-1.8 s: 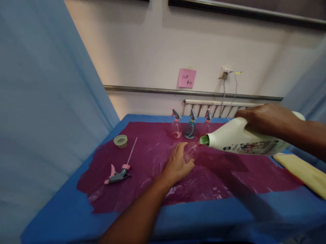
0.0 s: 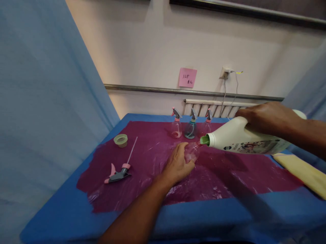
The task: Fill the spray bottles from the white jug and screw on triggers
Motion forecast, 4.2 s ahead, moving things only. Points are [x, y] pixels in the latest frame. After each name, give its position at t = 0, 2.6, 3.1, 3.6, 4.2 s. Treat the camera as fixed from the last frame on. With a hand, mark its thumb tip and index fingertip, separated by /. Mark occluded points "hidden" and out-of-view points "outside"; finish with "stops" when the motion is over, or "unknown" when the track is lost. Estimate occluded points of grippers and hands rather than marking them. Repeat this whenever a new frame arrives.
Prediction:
white detergent jug: [251, 138] [245, 142] stops
grey and pink spray trigger: [119, 175] [119, 175] [113, 174] [208, 96] [194, 127]
right hand: [249, 122]/[241, 123] [130, 189]/[120, 183] [119, 174]/[121, 177] [198, 112]/[202, 103] [191, 135]/[190, 130]

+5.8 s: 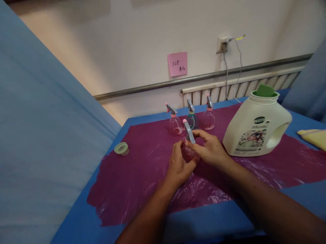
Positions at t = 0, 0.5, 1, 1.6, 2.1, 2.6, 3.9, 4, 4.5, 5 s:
left hand: [197, 158]/[186, 143] [195, 160]/[187, 140] [198, 159]/[182, 135] [195, 160]/[187, 138] [198, 156]/[185, 139] [197, 156]/[184, 137] [197, 155]/[188, 135] stops
right hand: [187, 143]/[187, 137] [190, 143]/[183, 133] [189, 142]/[186, 135] [192, 143]/[188, 138] [191, 143]/[184, 137] [192, 143]/[187, 136] [188, 144]/[196, 131] [189, 145]/[194, 127] [189, 145]/[191, 123] [191, 143]/[192, 120]

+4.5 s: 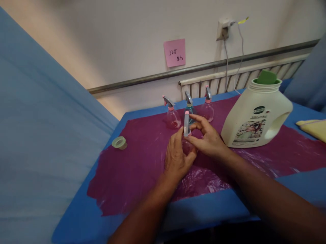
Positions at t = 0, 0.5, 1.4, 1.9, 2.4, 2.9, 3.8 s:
right hand: [185, 137]/[188, 115] [188, 135]/[189, 112] [186, 137]/[191, 111] [185, 137]/[192, 113] [186, 137]/[190, 113] [187, 136]/[190, 113] [195, 132]/[196, 116]

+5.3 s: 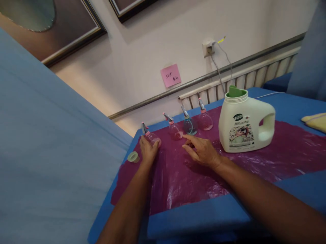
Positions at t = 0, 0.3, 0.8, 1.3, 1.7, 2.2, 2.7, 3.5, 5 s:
clear pink spray bottle: [176, 131] [176, 131] [174, 133] [186, 151] [186, 155] [187, 154] [187, 154] [189, 156] [193, 153]
grey and pink spray trigger: [168, 118] [168, 118] [165, 119] [182, 133] [180, 139] [181, 139] [181, 137] [185, 141] [148, 192]
left hand: [157, 141]/[147, 134] [173, 134]/[161, 128] [178, 131]/[169, 126] [193, 152]/[186, 139] [194, 156]/[189, 144] [194, 156]/[188, 144] [194, 157]/[188, 144] [194, 158]/[190, 145] [202, 160]/[188, 143]
right hand: [184, 146]/[181, 137] [183, 146]/[180, 137] [186, 141]/[183, 134] [183, 144]/[186, 131] [186, 147]/[185, 130] [186, 148]/[186, 127] [186, 148]/[187, 129] [186, 147]/[187, 129] [146, 192]/[135, 194]

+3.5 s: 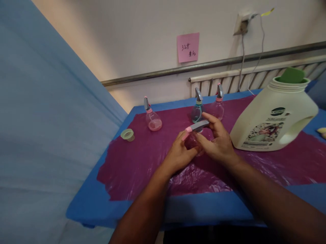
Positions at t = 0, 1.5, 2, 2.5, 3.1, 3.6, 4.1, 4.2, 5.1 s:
white detergent jug: [273, 119] [273, 119] [273, 119] [273, 119] [266, 122] [259, 123] [256, 130] [257, 130] [267, 124]
clear pink spray bottle: [196, 144] [194, 143] [194, 144] [190, 141] [189, 139] [189, 139] [190, 137] [190, 138] [191, 140]
grey and pink spray trigger: [197, 127] [139, 175] [137, 170] stops
left hand: [201, 148]/[198, 132] [206, 151]/[193, 130] [202, 148]/[190, 129] [196, 145]/[186, 126] [197, 145]/[186, 130] [197, 145]/[186, 128] [196, 142]/[187, 125] [196, 143]/[188, 125] [197, 145]/[191, 126]
right hand: [196, 134]/[202, 113] [138, 174]/[125, 175] [212, 160]/[206, 147] [287, 126]/[296, 115] [284, 120]/[281, 123] [282, 112]/[281, 112] [269, 111]/[266, 110] [268, 111]/[264, 109] [273, 101]/[271, 99]

